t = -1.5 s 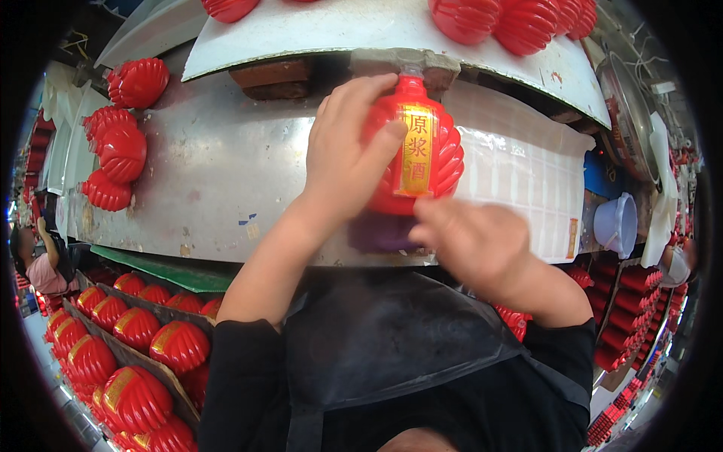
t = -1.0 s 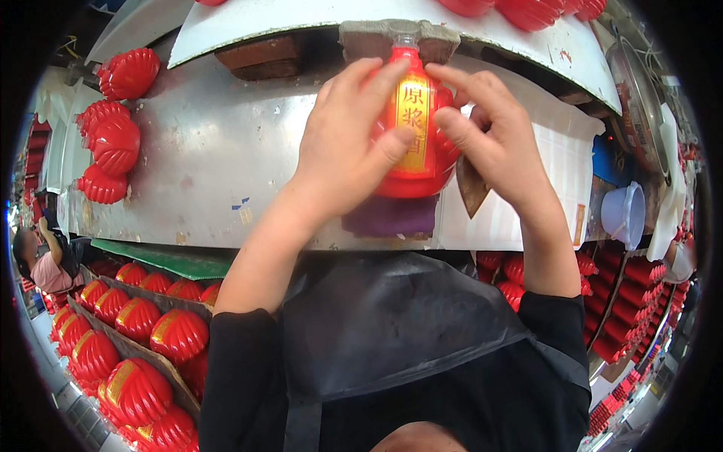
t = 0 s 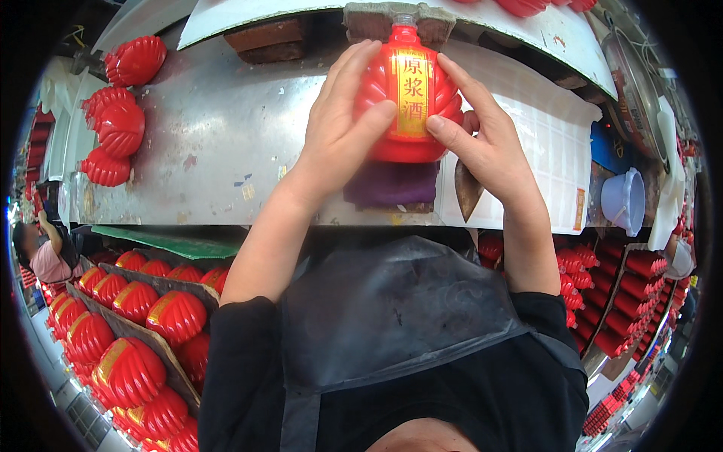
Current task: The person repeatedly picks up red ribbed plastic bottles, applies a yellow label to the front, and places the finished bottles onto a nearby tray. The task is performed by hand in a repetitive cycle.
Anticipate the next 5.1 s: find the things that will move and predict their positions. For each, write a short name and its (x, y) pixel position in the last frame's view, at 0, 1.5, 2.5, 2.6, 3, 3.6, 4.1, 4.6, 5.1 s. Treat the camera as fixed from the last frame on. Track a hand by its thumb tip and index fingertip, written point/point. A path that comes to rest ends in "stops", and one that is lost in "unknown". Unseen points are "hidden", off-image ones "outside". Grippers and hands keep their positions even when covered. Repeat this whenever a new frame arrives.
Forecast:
red ribbed bottle: (408, 96) (404, 99) (405, 98) (399, 99) (404, 107) (407, 120) (406, 115) (408, 123) (401, 103)
flat brown scraper: (468, 190) (477, 180) (418, 135) (421, 84) (426, 27) (451, 47) (468, 62) (429, 43) (427, 118)
yellow label with characters: (412, 93) (412, 95) (410, 86) (406, 99) (408, 99) (415, 125) (408, 122) (411, 127) (409, 97)
left hand: (391, 107)/(374, 48) (402, 126)/(374, 49) (365, 100)/(365, 54) (378, 103)/(362, 53) (410, 74)/(382, 34) (421, 73)/(394, 26) (394, 47)/(389, 27) (385, 44)/(389, 26) (370, 36)/(377, 35)
right hand: (433, 120)/(441, 59) (446, 102)/(450, 63) (425, 137)/(421, 105) (433, 80)/(432, 47) (423, 28)/(425, 2) (461, 58)/(459, 30) (462, 69)/(475, 38) (438, 44)/(430, 22) (450, 130)/(448, 117)

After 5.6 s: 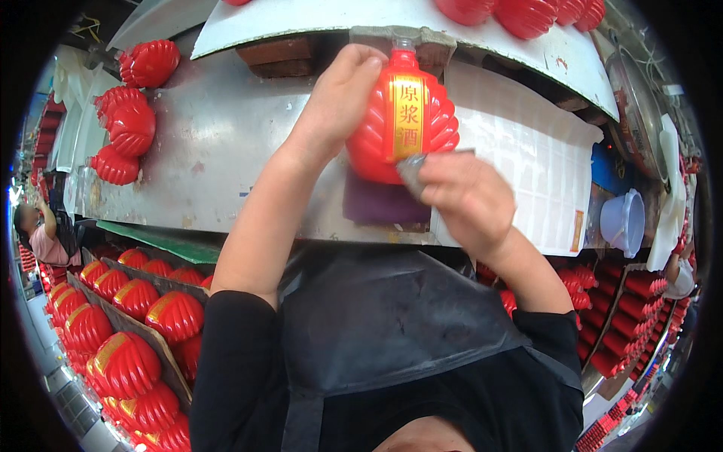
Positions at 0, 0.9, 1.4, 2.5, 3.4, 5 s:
red ribbed bottle: (404, 121) (409, 144) (389, 154) (196, 26) stops
red ribbed bottle: (525, 16) (525, 16) (525, 16) (525, 16) (531, 13) (648, 132)
red ribbed bottle: hidden hidden (90, 97) (133, 71) (172, 98) outside
flat brown scraper: (418, 172) (471, 115) (415, 186) (485, 136) (543, 14) hidden
yellow label with characters: (408, 116) (418, 159) (398, 172) hidden hidden hidden
left hand: (375, 59)/(386, 63) (390, 83)/(392, 61) (369, 97)/(377, 84) (162, 28)/(137, 34) (145, 72)/(136, 72) outside
right hand: (432, 189)/(429, 185) (469, 112)/(477, 79) (437, 185)/(437, 174) (497, 134)/(494, 111) outside (661, 144)/(665, 145)

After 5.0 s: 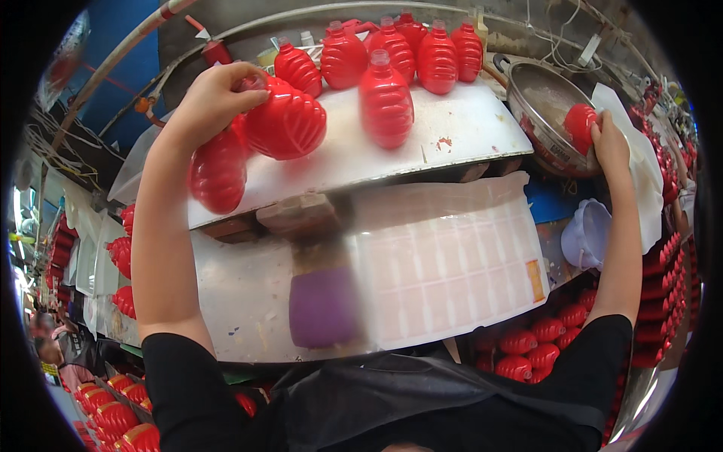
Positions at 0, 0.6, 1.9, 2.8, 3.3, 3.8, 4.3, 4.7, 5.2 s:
red ribbed bottle: (581, 127) (572, 118) (305, 255) (308, 254) (312, 260) stops
red ribbed bottle: (282, 119) (324, 131) stops
flat brown scraper: hidden hidden (468, 310) (511, 333) (351, 304) (351, 302) (351, 300) (370, 303) (370, 318)
yellow label with characters: (534, 280) (534, 280) (534, 280) hidden hidden (330, 256) (331, 252) (320, 253) (325, 248)
left hand: (257, 98)/(254, 88) (258, 73)/(261, 64) (292, 262)/(267, 230) (304, 284)/(268, 242) (292, 269)/(269, 229) (292, 235)/(279, 213) (317, 273)/(299, 229) (292, 267)/(272, 223) (309, 281)/(279, 233)
right hand: (598, 126)/(603, 121) (580, 107)/(585, 101) (477, 273)/(478, 266) (507, 297)/(505, 294) (333, 260)/(312, 251) (331, 317)/(307, 298) (323, 259)/(309, 225) (326, 262)/(322, 216) (325, 283)/(329, 223)

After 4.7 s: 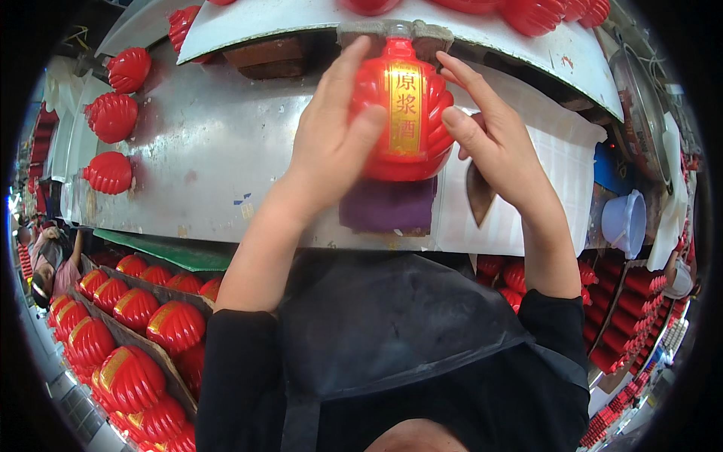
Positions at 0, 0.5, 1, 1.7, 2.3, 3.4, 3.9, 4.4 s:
flat brown scraper: (479, 192) (462, 211) (463, 210) (455, 212) (462, 187) (433, 41) (414, 153) (447, 142)
left hand: (386, 113)/(361, 47) (397, 139)/(364, 64) (394, 146)/(352, 64) (394, 142)/(355, 74) (399, 128)/(381, 54) (392, 115)/(364, 48) (381, 118)/(355, 61) (394, 138)/(353, 67)
right hand: (439, 120)/(437, 62) (420, 148)/(437, 74) (417, 145)/(438, 73) (416, 147)/(443, 74) (429, 121)/(429, 61) (443, 59)/(420, 32) (437, 187)/(424, 173) (458, 144)/(457, 123)

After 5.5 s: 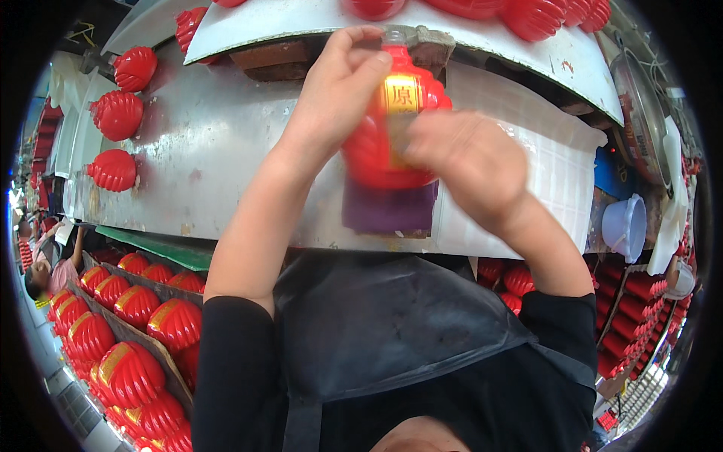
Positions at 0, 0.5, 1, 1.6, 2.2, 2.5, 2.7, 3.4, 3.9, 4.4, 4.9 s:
red ribbed bottle: (395, 122) (399, 114) (401, 121) (418, 130) (390, 109) (395, 116) (383, 111) (381, 113) (366, 125) (350, 123) (446, 178)
flat brown scraper: (403, 138) (400, 189) (429, 70) (441, 54) (447, 81) (450, 96) (443, 101) (416, 121) (398, 136) (390, 181) (540, 244)
yellow label with characters: (401, 113) (402, 114) (405, 117) (429, 133) (402, 105) (411, 122) (395, 104) (383, 103) (370, 113) (358, 124) (454, 198)
left hand: (386, 59)/(377, 38) (371, 109)/(347, 75) (399, 134)/(346, 74) (432, 106)/(396, 43) (367, 49)/(366, 49) (372, 66)/(367, 63) (353, 69)/(349, 66) (360, 77)/(351, 69) (306, 85)/(315, 75) (271, 80)/(299, 67) (416, 107)/(452, 115)
right hand: (423, 149)/(415, 143) (432, 190)/(428, 178) (436, 65)/(440, 39) (445, 55)/(435, 29) (425, 165)/(417, 165) (438, 100)/(434, 84) (415, 133)/(407, 121) (415, 143)/(403, 138) (421, 152)/(413, 146) (411, 195)/(412, 196) (536, 251)/(555, 229)

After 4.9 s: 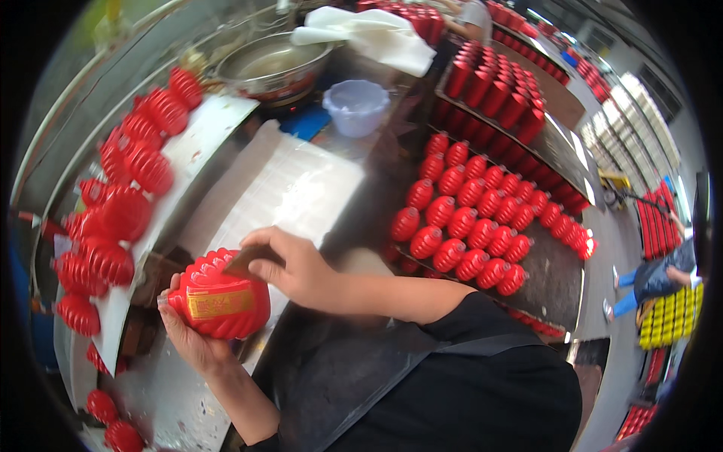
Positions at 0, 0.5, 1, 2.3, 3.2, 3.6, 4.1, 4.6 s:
red ribbed bottle: (221, 296) (251, 270) (265, 284) (130, 404) (102, 381) stops
red ribbed bottle: (106, 260) (106, 260) (106, 260) (106, 260) (106, 260) (106, 260) (110, 263) (118, 182)
red ribbed bottle: (122, 436) (122, 436) (122, 436) (122, 436) (127, 434) (130, 426) (137, 432) (115, 413)
flat brown scraper: (249, 261) (276, 281) (269, 281) (222, 225) (173, 213) (178, 186) (114, 230) (147, 121)
yellow label with characters: (220, 303) (241, 278) hidden (123, 397) hidden hidden hidden hidden
left hand: (157, 305)/(170, 287) (190, 271)/(208, 254) (226, 276)/(230, 266) (106, 408)/(108, 411) (104, 430)/(102, 438) (89, 409)/(80, 411) (97, 421)/(97, 424) (97, 417)/(94, 414)
right hand: (251, 267)/(243, 245) (294, 297)/(290, 294) (278, 279)/(269, 259) (219, 212)/(202, 216) (153, 204)/(167, 209) (147, 171)/(147, 165) (85, 239)/(87, 227) (111, 110)/(119, 116)

